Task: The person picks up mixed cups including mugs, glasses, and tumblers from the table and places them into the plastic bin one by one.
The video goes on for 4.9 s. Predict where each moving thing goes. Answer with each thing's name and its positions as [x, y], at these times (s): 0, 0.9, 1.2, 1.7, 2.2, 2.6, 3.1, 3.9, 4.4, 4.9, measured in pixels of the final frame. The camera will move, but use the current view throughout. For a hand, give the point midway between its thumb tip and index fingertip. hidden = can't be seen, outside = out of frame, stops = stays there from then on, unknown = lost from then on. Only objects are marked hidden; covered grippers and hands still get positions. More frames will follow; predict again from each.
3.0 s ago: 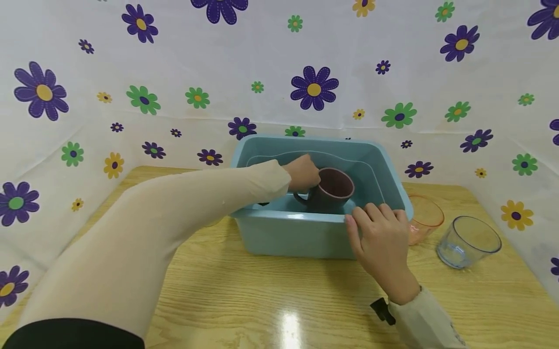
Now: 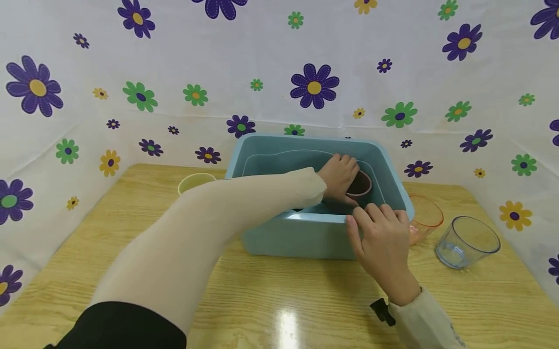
left hand: [341, 186] [345, 176] [350, 174] [332, 174] [288, 170] [238, 157] [200, 163] [193, 185] [189, 191] [190, 191]

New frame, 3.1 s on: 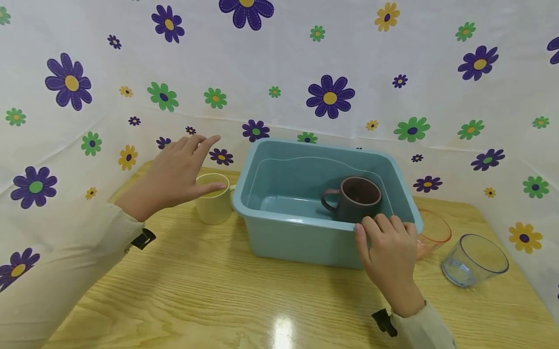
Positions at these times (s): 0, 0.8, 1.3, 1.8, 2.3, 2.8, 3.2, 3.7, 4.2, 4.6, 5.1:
left hand: [217, 163] [207, 184] [203, 190] [203, 190] [207, 190] [207, 191] [203, 191] [208, 191] stops

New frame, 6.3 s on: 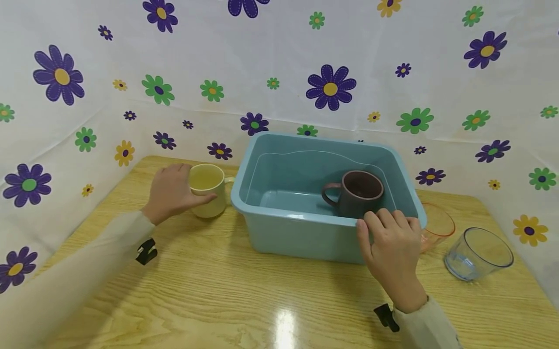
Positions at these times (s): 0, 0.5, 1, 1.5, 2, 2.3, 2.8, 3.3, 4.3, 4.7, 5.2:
pale yellow mug: [208, 190] [197, 181] [193, 160] [210, 129] [252, 118] [277, 123] [305, 124] [319, 130] [320, 154] [318, 163] [314, 165]
left hand: [199, 185] [188, 178] [183, 159] [199, 130] [240, 117] [265, 122] [292, 121] [307, 124] [310, 149] [310, 156] [306, 162]

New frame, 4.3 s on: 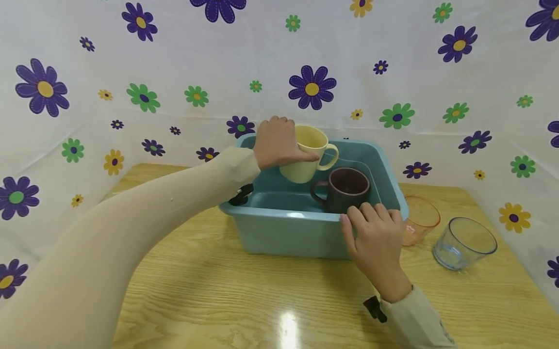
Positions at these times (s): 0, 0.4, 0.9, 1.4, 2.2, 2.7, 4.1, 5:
pale yellow mug: [305, 153] [303, 162] [300, 165] [291, 169] [285, 186] [282, 188] [276, 190] [271, 192]
left hand: [294, 149] [295, 156] [291, 161] [284, 166] [279, 184] [273, 187] [275, 182] [269, 179]

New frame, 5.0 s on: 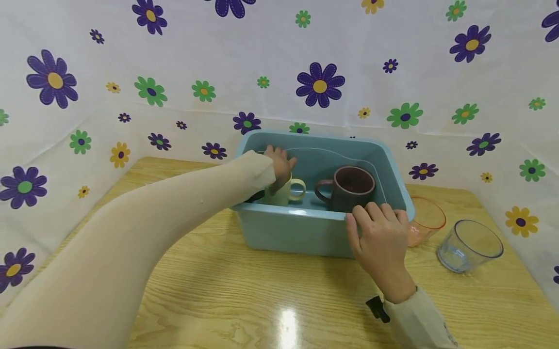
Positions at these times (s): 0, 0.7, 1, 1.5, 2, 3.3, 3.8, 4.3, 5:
left hand: [274, 176] [302, 157] [296, 153] [269, 176] [254, 210] [257, 215] stops
right hand: [340, 213] [339, 214] [339, 214] [339, 215] [339, 214] [406, 211] [459, 230] [460, 239] [454, 240]

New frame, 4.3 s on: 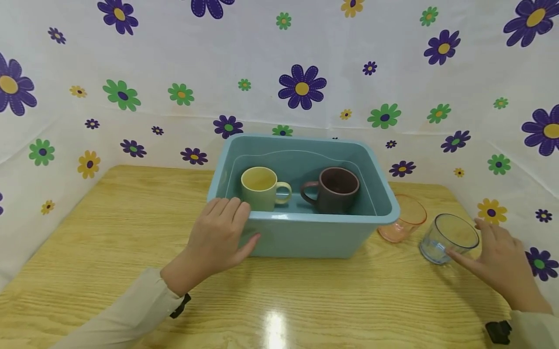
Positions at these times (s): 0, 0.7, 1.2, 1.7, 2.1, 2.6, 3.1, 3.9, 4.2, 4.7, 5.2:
clear blue-tinted glass: [448, 238] [449, 239] [448, 239] [448, 238] [448, 239] [449, 240] [450, 239] [458, 229] [466, 223] [474, 211] [476, 196]
right hand: [439, 233] [434, 234] [434, 235] [431, 238] [432, 238] [434, 239] [434, 238] [441, 231] [445, 227] [453, 213] [455, 197]

